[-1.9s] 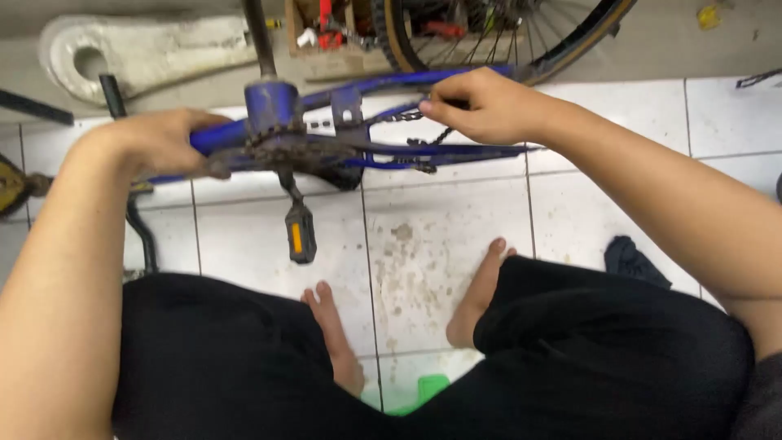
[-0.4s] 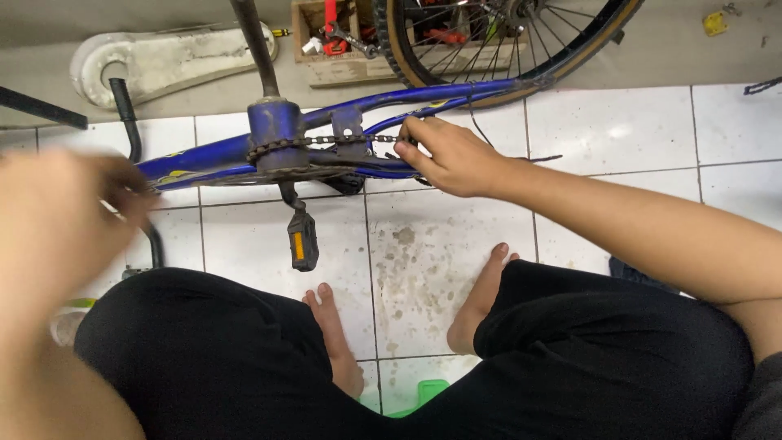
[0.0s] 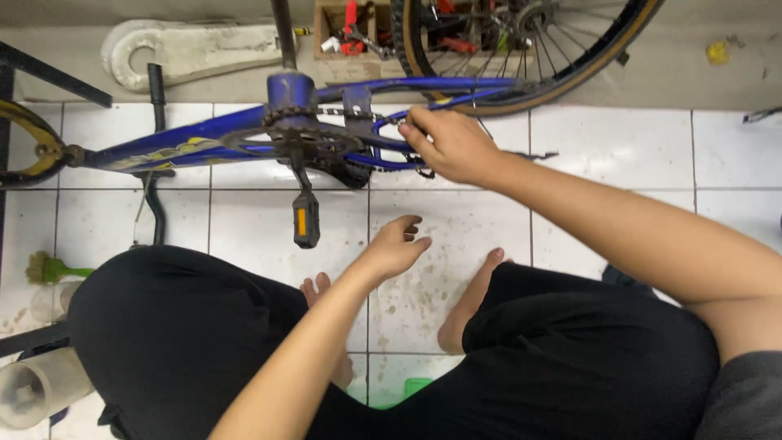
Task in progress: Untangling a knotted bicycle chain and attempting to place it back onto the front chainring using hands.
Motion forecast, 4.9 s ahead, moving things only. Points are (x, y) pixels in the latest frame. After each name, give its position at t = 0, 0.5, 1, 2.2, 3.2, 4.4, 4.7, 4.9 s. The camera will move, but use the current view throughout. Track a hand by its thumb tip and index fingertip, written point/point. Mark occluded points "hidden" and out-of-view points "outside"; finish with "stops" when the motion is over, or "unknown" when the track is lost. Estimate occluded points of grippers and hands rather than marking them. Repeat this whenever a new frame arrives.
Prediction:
dark metal bicycle chain: (373, 117) (373, 120) (383, 120) (376, 118) (375, 109) (335, 104) (329, 106) (327, 106)
left hand: (431, 242)/(418, 220) (459, 183)/(446, 175) (435, 183)/(435, 194) (413, 173)/(420, 164) (429, 154)/(422, 163) (258, 120)/(259, 110) (258, 131)/(265, 117) (256, 129)/(263, 122)
right hand: (403, 130)/(415, 136) (400, 125)/(400, 118) (402, 119)/(406, 127) (398, 120)/(423, 146) (400, 123)/(404, 112) (403, 132)/(423, 134) stops

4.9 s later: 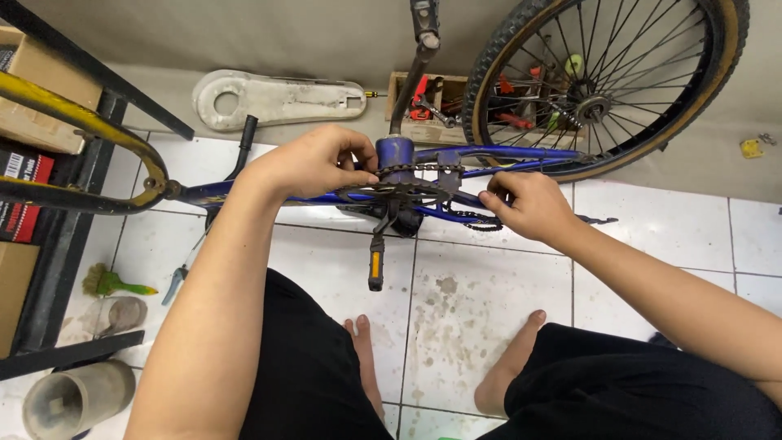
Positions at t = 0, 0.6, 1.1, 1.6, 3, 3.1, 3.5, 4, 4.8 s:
dark metal bicycle chain: (430, 167) (429, 167) (428, 167) (407, 168) (398, 176) (398, 177) (381, 176) (387, 190) (409, 172)
crank with chainring and pedals: (396, 192) (396, 192) (396, 192) (392, 193) (389, 191) (389, 192) (385, 196) (384, 204) (391, 189)
left hand: (366, 181)/(371, 175) (367, 179)/(372, 172) (354, 178)/(364, 168) (328, 189)/(337, 186) (360, 195)/(331, 192) (360, 193)/(333, 190) (355, 202)/(329, 194) (334, 221)/(315, 205) (332, 196)/(316, 192)
right hand: (481, 192)/(490, 196) (455, 216)/(464, 168) (452, 208)/(475, 175) (438, 207)/(437, 158) (430, 215)/(427, 167) (430, 216)/(430, 169) (405, 194)/(395, 175) (416, 187)/(412, 175) (474, 197)/(480, 186)

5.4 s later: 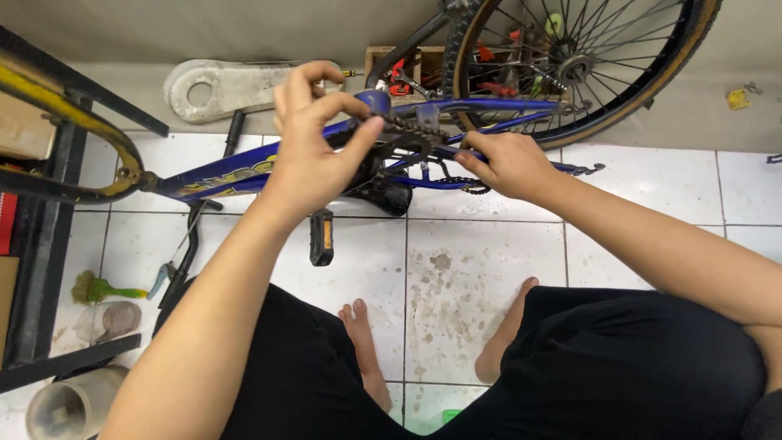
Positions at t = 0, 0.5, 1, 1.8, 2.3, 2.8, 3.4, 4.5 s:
dark metal bicycle chain: (409, 127) (421, 153) (419, 152) (405, 168) (434, 148) (436, 150) (419, 164) (415, 189)
left hand: (382, 123)/(372, 127) (396, 174)/(376, 165) (401, 172)/(388, 174) (365, 194)/(352, 185) (391, 207)/(391, 179) (382, 187)/(363, 185) (355, 202)/(325, 197) (343, 277)/(346, 254)
right hand: (458, 157)/(469, 152) (456, 158)/(463, 145) (450, 151)/(439, 129) (455, 150)/(451, 146) (492, 127)/(516, 125) (479, 136)/(490, 118) (457, 151)/(455, 142) (436, 165)/(442, 167)

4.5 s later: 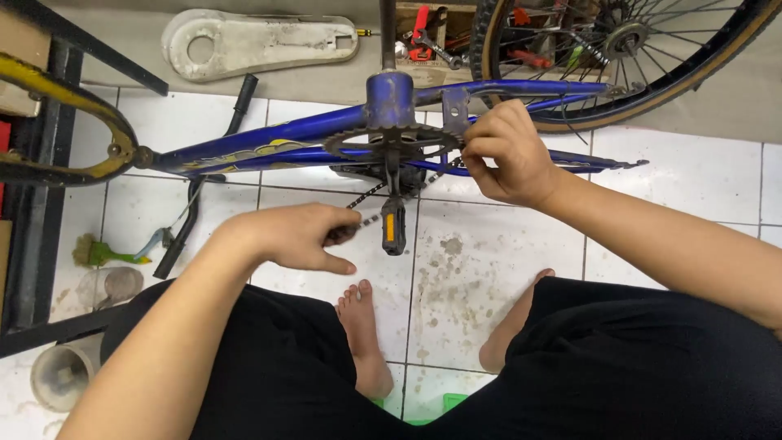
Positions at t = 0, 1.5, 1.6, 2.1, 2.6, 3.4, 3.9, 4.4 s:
dark metal bicycle chain: (434, 176) (476, 144) (482, 142) (491, 142) (513, 164) (515, 160) (520, 161) (513, 159)
blue bicycle frame: (390, 100) (390, 100) (390, 100) (390, 100) (402, 89) (423, 84) stops
crank with chainring and pedals: (391, 142) (387, 127) stops
left hand: (348, 269)/(352, 242) (426, 250)/(367, 220) (404, 236)/(345, 210) (486, 222)/(534, 207) (474, 133)/(479, 130) (471, 107)/(475, 128) (473, 109)/(481, 127) (470, 114)/(481, 124)
right hand: (461, 150)/(468, 152) (521, 86)/(503, 88) (521, 94)/(503, 93) (539, 82)/(515, 89) (546, 187)/(522, 180) (509, 159)/(509, 158) (523, 166)/(523, 170) (499, 186)/(497, 173)

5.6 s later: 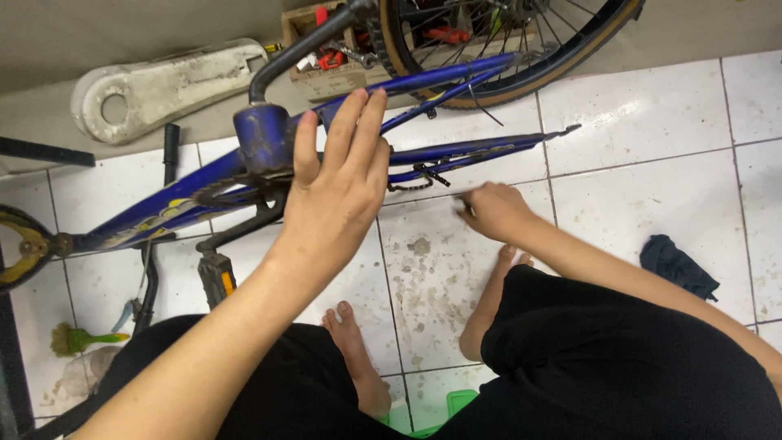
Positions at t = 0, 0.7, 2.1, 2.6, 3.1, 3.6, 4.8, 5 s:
dark metal bicycle chain: (418, 181) (378, 158) (437, 170) (432, 152) (438, 151) (439, 147) (434, 101) (435, 90)
blue bicycle frame: (265, 139) (231, 163) (245, 160) (250, 143) (250, 146) (252, 146) (252, 170) (244, 127)
left hand: (357, 161)/(370, 152) (352, 150)/(354, 134) (410, 91)/(393, 124) (412, 91)/(403, 111) (419, 84)/(400, 115) (425, 121)/(388, 99) (405, 149)/(409, 105) (402, 116)/(406, 87)
right hand: (456, 211)/(458, 207) (390, 166)/(384, 160) (440, 103)/(435, 115) (418, 106)/(418, 123) (410, 123)/(408, 106) (424, 115)/(431, 87) (450, 96)/(446, 69) (460, 84)/(460, 60)

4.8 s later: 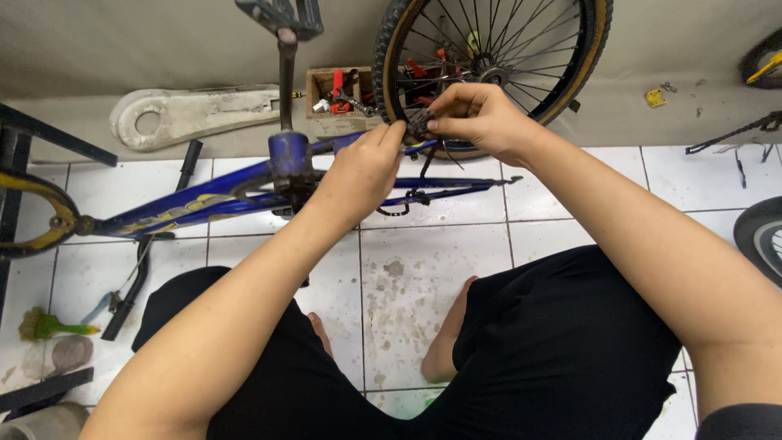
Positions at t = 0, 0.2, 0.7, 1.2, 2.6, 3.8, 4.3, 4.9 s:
dark metal bicycle chain: (419, 127) (421, 120) (427, 122) (439, 109) (450, 134) (439, 147) (412, 141) (393, 162)
blue bicycle frame: (288, 154) (289, 126) (289, 139) (284, 139) (288, 130) (287, 132) (285, 132) (277, 130)
left hand: (396, 157)/(402, 126) (397, 135)/(401, 116) (416, 111)/(418, 97) (428, 128)/(434, 100) (437, 133)/(428, 127) (419, 152)/(417, 138) (400, 127)/(386, 123) (388, 138)/(373, 136)
right hand: (430, 126)/(429, 109) (437, 119)/(438, 104) (422, 112)/(424, 97) (437, 122)/(435, 103) (479, 106)/(453, 110) (463, 134)/(451, 125) (404, 202)/(397, 188) (397, 242)/(382, 196)

